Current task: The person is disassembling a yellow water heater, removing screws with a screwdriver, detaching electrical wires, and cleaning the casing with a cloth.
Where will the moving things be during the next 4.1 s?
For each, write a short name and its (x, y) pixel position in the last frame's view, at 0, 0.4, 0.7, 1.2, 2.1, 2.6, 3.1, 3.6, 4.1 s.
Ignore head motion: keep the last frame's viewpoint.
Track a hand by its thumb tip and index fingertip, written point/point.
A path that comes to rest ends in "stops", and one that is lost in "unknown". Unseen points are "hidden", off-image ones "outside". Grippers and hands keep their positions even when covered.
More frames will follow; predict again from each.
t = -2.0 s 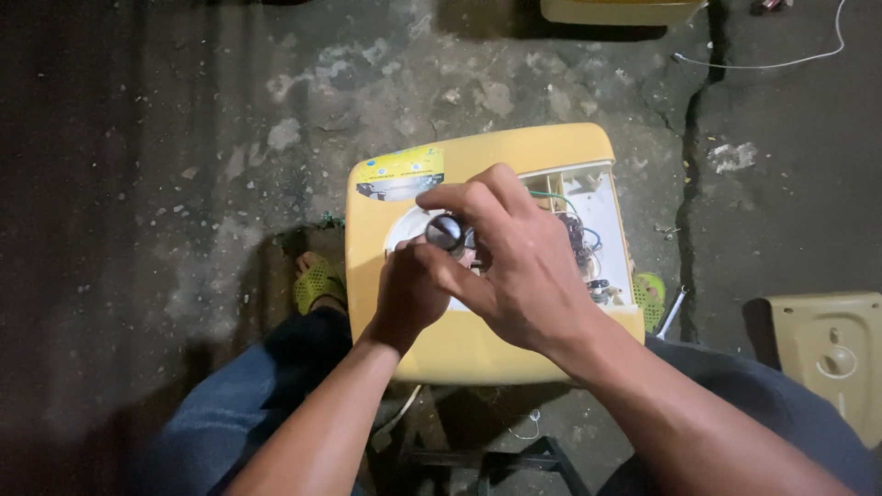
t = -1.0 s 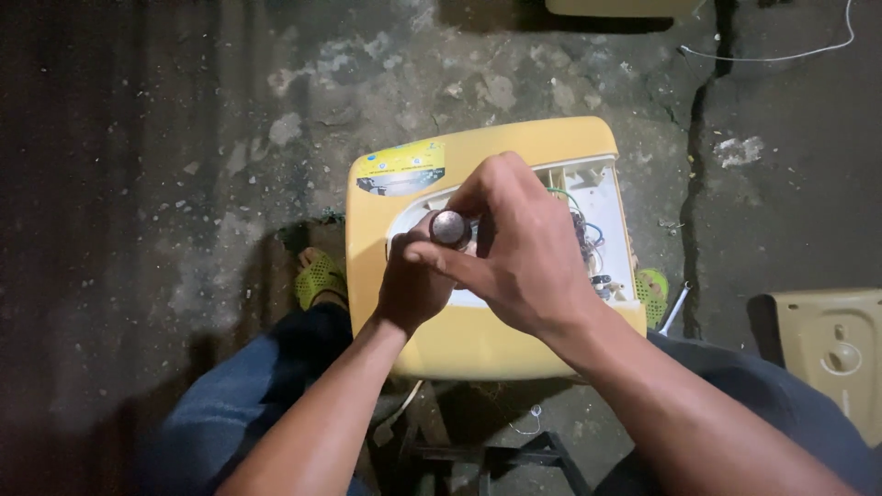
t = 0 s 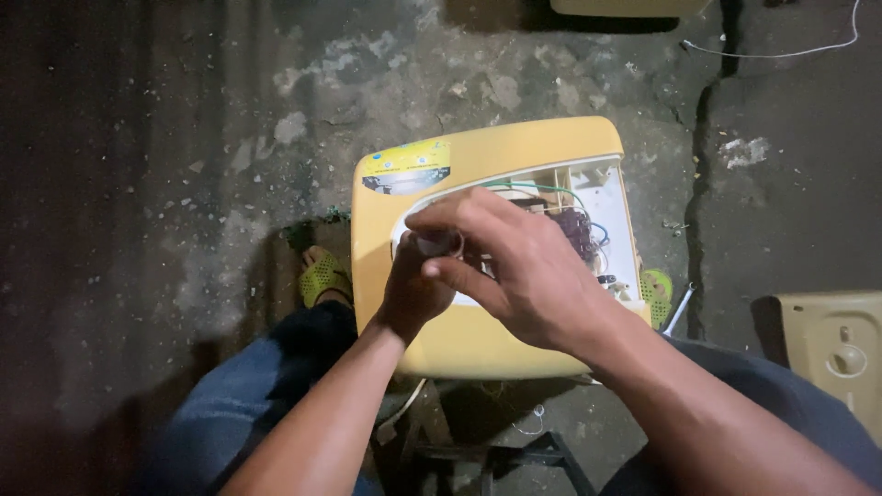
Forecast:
screwdriver with orange and black handle: (437, 241) (447, 241) (438, 243) (450, 233) (432, 247) (451, 239) (437, 242) (455, 219) (449, 227)
left hand: (469, 260)/(472, 252) (469, 256)/(474, 243) (468, 257)/(473, 255) (466, 251)/(473, 234) (464, 251)/(472, 236) (468, 253)/(474, 239) (468, 253)/(473, 239) (460, 251)/(466, 242) (459, 253)/(464, 250)
right hand: (424, 277)/(426, 219) (418, 273)/(454, 222) (428, 282)/(443, 222) (423, 265)/(462, 224) (427, 277)/(428, 222) (424, 275)/(465, 214) (430, 273)/(433, 208) (433, 266)/(460, 193) (453, 249)/(431, 213)

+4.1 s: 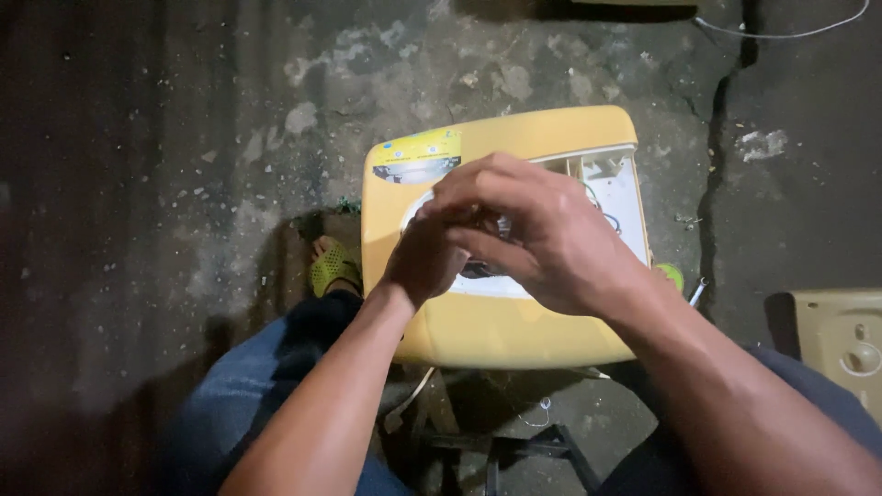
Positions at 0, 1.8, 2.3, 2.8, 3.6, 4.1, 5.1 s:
screwdriver with orange and black handle: (458, 214) outside outside (710, 404) (692, 348) (692, 348) hidden
beige Ariston cover panel with dial: (849, 353) (849, 353) (849, 353) (849, 353) (849, 353) (872, 370) (526, 314)
right hand: (461, 235)/(439, 198) outside (801, 421)/(773, 432) (659, 406)/(657, 414) (819, 389)/(780, 371) outside/(874, 377) (666, 322)/(616, 276)

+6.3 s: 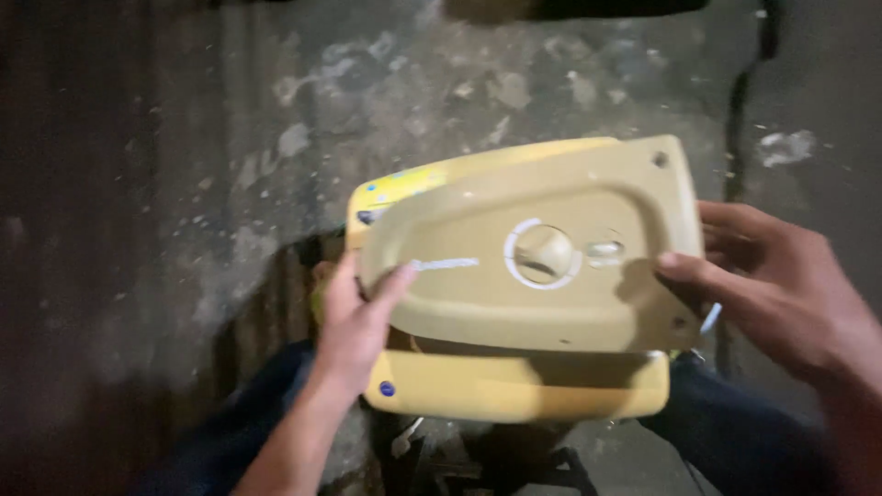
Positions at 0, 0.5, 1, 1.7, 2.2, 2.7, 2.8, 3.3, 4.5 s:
beige Ariston cover panel with dial: (531, 251) (550, 281) (560, 291) (518, 280) (522, 276) (523, 270) (534, 272) (544, 278) (524, 290)
left hand: (404, 280)/(398, 261) (411, 303)/(386, 278) (405, 306)/(385, 287) (407, 317)/(385, 294) (411, 311)/(386, 279) (410, 307)/(390, 273) (439, 293)/(417, 258) (637, 246)/(643, 221) (424, 301)/(359, 253)
right hand: (666, 276)/(686, 221) (686, 306)/(673, 259) (710, 325)/(697, 260) (622, 288)/(651, 261) (622, 279)/(648, 247) (619, 271)/(644, 232) (624, 269)/(647, 257) (629, 292)/(637, 273) (597, 250)/(643, 216)

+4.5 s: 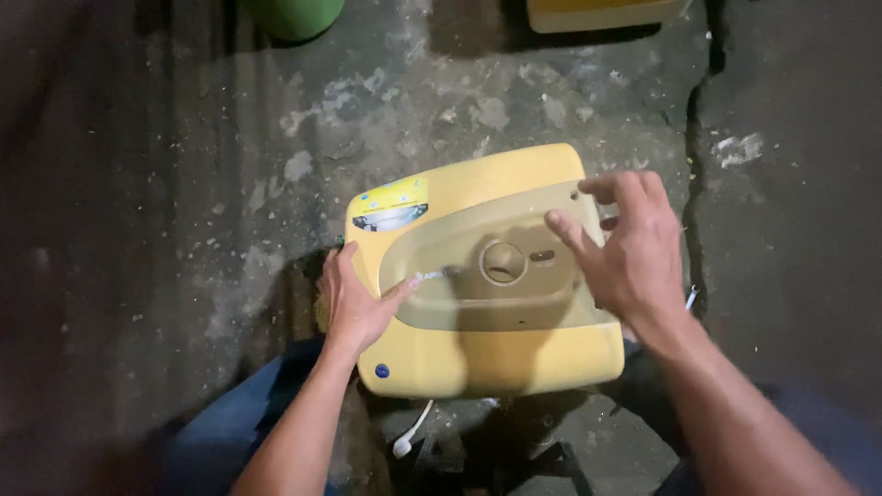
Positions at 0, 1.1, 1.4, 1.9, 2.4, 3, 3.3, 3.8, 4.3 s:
crumpled beige cloth: hidden (601, 247) (630, 226) (410, 223) (544, 177) (524, 159) (423, 178) (365, 338) (348, 310)
left hand: (413, 283)/(356, 248) (507, 343)/(465, 277) (507, 334)/(474, 274) (383, 287)/(342, 271) (372, 285)/(343, 271) (370, 287)/(344, 272) (381, 289)/(353, 273) (301, 251)/(331, 249) (271, 225)/(324, 237)
right hand: (548, 219)/(583, 190) (597, 277)/(620, 251) (645, 223)/(653, 235) (427, 237)/(433, 212) (511, 181)/(532, 155) (508, 154)/(524, 138) (390, 198)/(399, 194) (392, 394)/(393, 380) (385, 342)/(382, 332)

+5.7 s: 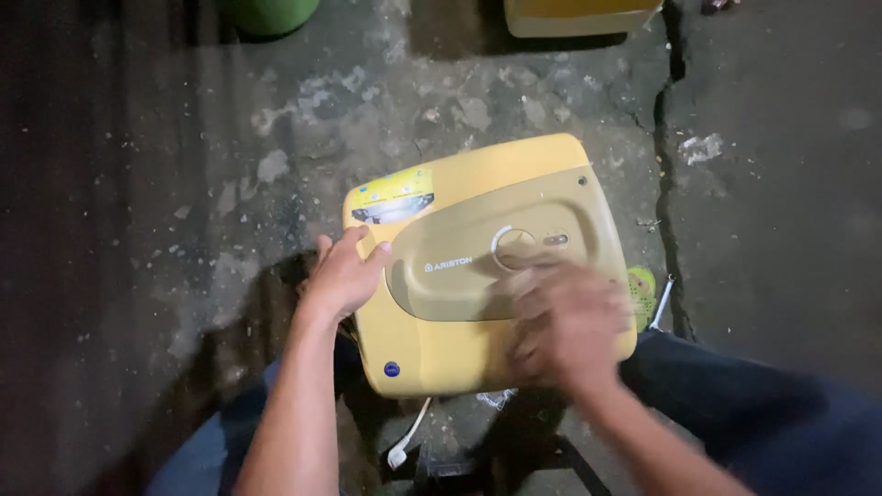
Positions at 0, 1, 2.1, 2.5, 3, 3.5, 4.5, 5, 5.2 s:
crumpled beige cloth: (549, 310) (576, 224) (608, 253) (475, 273) (562, 229) (604, 254) (556, 193) (589, 181) (562, 180)
left hand: (384, 246)/(362, 232) (373, 231)/(367, 243) (377, 233)/(366, 242) (382, 231)/(363, 244) (399, 249)/(359, 248) (424, 271)/(363, 238) (370, 346)/(320, 295) unknown
right hand: (526, 312)/(536, 291) (489, 231)/(505, 221) (559, 238)/(571, 234) (407, 293)/(406, 283) (548, 190)/(569, 179) (628, 204)/(612, 232) (554, 200)/(558, 195) (599, 159)/(578, 177) (566, 184)/(567, 184)

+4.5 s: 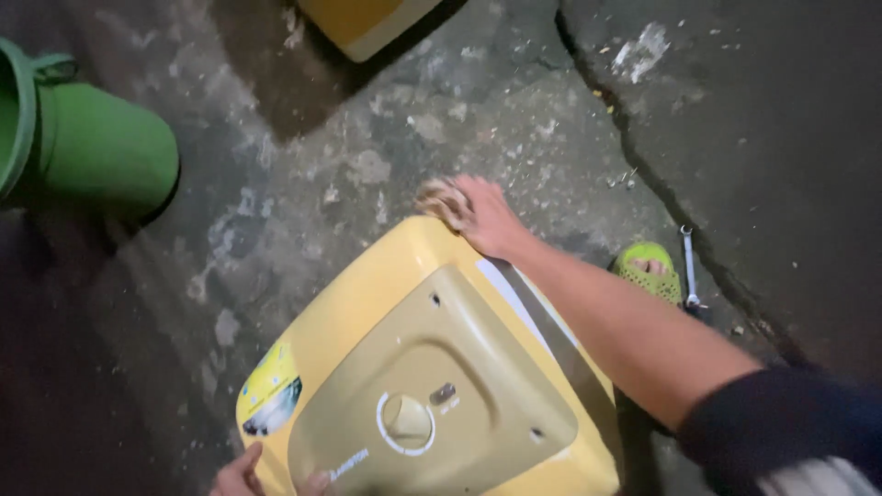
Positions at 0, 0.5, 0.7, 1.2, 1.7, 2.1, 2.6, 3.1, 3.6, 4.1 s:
crumpled beige cloth: (444, 203) (429, 220) (453, 169) (420, 188) (579, 298) (454, 211) (641, 433) (618, 373) (467, 178) (560, 301)
right hand: (444, 214)/(450, 200) (410, 204)/(429, 204) (459, 176)/(465, 167) (422, 175)/(431, 186) (561, 316)/(550, 287) (453, 211)/(480, 197) (648, 425)/(624, 404) (616, 397)/(624, 341) (460, 186)/(471, 187) (573, 326)/(549, 295)

